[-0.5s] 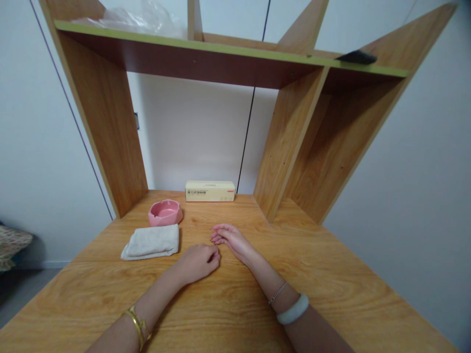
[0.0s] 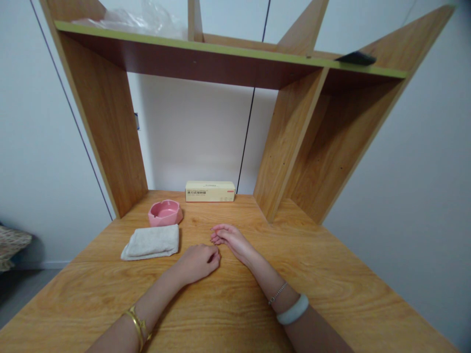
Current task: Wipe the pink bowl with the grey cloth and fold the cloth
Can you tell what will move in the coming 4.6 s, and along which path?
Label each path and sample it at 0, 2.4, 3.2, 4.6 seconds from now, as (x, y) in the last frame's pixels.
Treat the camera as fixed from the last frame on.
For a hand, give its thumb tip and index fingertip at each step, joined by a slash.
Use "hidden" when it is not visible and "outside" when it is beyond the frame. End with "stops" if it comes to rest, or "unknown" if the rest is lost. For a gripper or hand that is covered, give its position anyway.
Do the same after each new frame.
pink bowl: (166, 213) (167, 214) (200, 223) (209, 224)
grey cloth: (152, 242) (221, 232) (222, 225) (225, 226)
left hand: (217, 258)/(214, 265) (163, 212)/(157, 216) (189, 222)/(188, 212) (212, 237)/(200, 209)
right hand: (215, 233)/(214, 232) (233, 240)/(227, 229) (224, 219)/(225, 214) (226, 221)/(233, 201)

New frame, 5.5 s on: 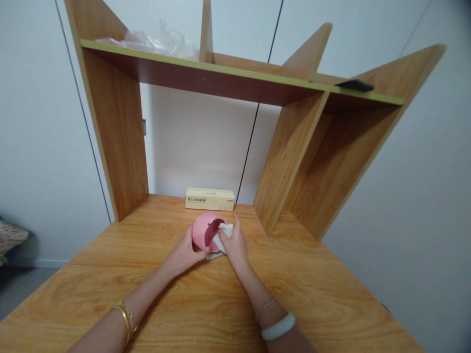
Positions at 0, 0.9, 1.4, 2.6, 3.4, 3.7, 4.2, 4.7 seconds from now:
left hand: (211, 248)/(201, 224) (204, 242)/(197, 218) (208, 246)/(200, 216) (213, 247)/(197, 218) (209, 253)/(202, 224) (210, 247)/(198, 218) (217, 255)/(199, 219) (215, 252)/(200, 220)

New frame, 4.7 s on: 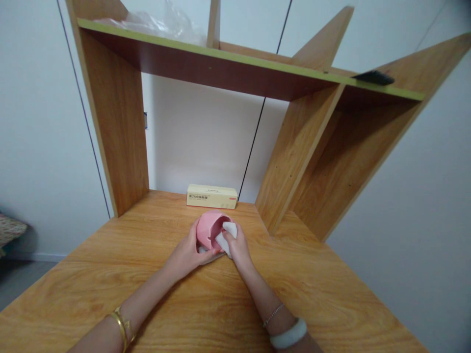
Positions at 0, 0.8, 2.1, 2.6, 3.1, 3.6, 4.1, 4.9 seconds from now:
left hand: (218, 251)/(202, 218) (217, 248)/(203, 218) (213, 257)/(208, 220) (216, 250)/(199, 214) (210, 246)/(203, 217) (215, 247)/(198, 213) stops

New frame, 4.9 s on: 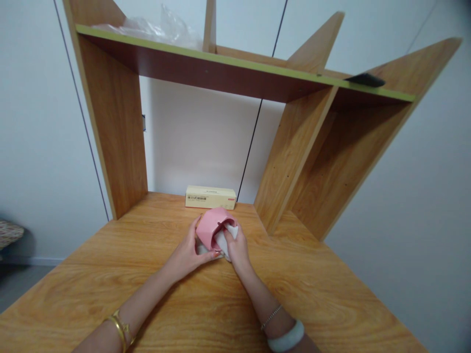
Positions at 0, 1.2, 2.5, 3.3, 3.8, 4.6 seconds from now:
pink bowl: (212, 228) (209, 231) (210, 238) (210, 240) (208, 233) (210, 229)
grey cloth: (224, 240) (221, 241) (224, 241) (225, 246) (221, 252) (220, 252)

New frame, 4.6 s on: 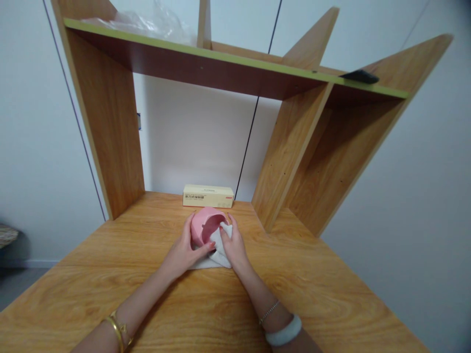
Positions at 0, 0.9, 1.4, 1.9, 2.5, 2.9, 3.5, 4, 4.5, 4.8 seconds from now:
pink bowl: (208, 227) (187, 222) (189, 224) (188, 223) (186, 221) (186, 221) (188, 222) (197, 225) (234, 222) (246, 232)
grey cloth: (218, 250) (214, 250) (213, 251) (226, 249) (230, 249) (225, 247) (214, 251) (242, 274) stops
left hand: (210, 242)/(193, 213) (180, 221)/(175, 218) (182, 220)/(180, 220) (181, 220)/(179, 219) (179, 218)/(178, 220) (179, 218)/(177, 218) (180, 219)/(180, 221) (190, 222)/(188, 220) (209, 239)/(206, 225) (212, 246)/(213, 240)
right hand: (222, 229)/(228, 214) (238, 220)/(245, 216) (236, 233)/(239, 232) (266, 246)/(269, 250) (259, 245)/(272, 231) (241, 236)/(244, 207) (219, 264)/(215, 250) (221, 245)/(227, 238) (247, 222)/(242, 224) (260, 229)/(258, 234)

